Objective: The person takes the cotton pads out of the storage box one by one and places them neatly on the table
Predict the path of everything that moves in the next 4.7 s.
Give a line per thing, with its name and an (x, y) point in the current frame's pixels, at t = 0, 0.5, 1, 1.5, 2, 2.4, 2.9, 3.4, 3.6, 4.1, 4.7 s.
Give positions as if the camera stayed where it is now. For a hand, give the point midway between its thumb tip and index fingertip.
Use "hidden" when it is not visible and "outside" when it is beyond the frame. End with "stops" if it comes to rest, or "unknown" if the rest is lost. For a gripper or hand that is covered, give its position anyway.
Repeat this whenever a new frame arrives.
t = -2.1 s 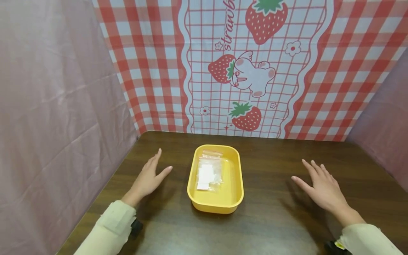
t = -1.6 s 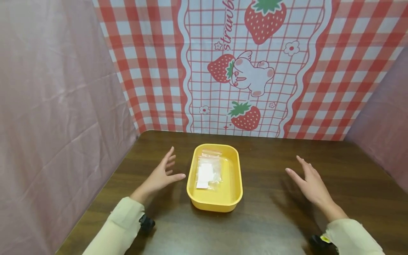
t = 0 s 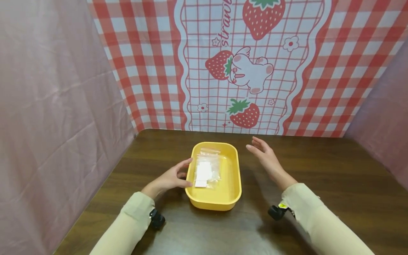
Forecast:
cotton pad in clear zip bag: (208, 169) (208, 169) (208, 169) (208, 169) (208, 169) (206, 169) (206, 162) (209, 153) (211, 152) (225, 152) (245, 158)
right hand: (253, 141) (239, 138) (222, 139) (210, 156) (208, 170) (208, 168) (207, 158) (209, 150) (212, 150) (227, 149) (245, 153)

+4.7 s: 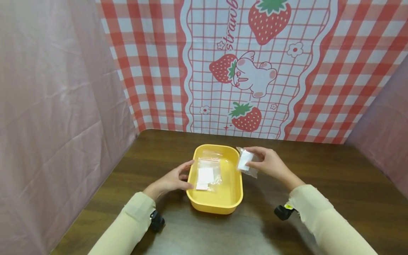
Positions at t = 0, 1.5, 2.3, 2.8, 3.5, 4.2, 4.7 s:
cotton pad in clear zip bag: (247, 161) (259, 176) stops
right hand: (247, 156) (261, 174) (258, 157) (250, 150) (235, 143) (220, 140) (210, 149)

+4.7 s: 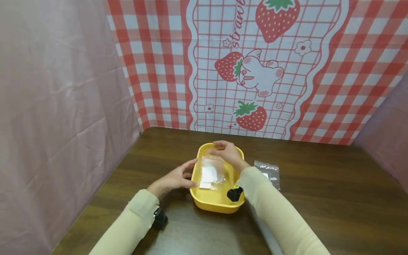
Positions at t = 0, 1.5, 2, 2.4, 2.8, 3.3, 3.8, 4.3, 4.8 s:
cotton pad in clear zip bag: (212, 171) (211, 166) (213, 160) (224, 159) (240, 156) (263, 160) (286, 169) (297, 179) (297, 183)
right hand: (214, 148) (213, 167) (215, 160) (225, 159) (240, 156) (263, 161) (286, 170) (297, 179) (297, 183)

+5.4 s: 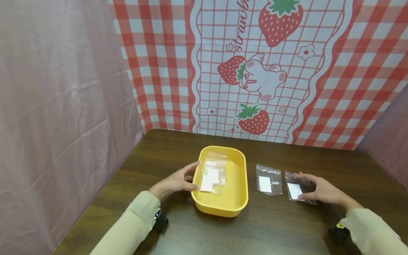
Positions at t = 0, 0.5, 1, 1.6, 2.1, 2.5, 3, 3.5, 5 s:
right hand: (298, 185) (295, 174) (284, 167) (264, 159) (251, 151) (242, 145) (232, 138) (218, 146) (213, 169)

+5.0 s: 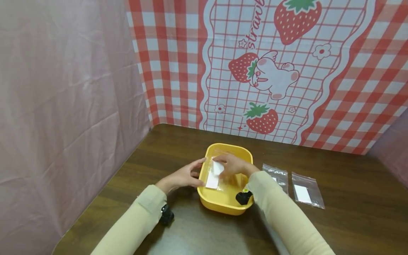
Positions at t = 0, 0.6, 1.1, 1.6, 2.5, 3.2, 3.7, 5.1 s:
cotton pad in clear zip bag: (219, 168) (220, 162) (231, 164) (244, 174) (290, 193) (323, 203) (345, 197) (343, 198)
right hand: (219, 167) (220, 161) (228, 163) (240, 173) (283, 191) (316, 201) (338, 196) (341, 192)

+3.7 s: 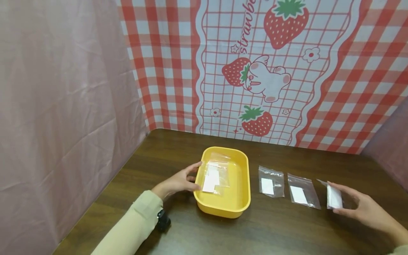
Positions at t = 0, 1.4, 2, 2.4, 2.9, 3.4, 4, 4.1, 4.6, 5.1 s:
right hand: (332, 195) (335, 192) (334, 185) (318, 180) (294, 176) (276, 170) (259, 159) (256, 157) (247, 147) (237, 140)

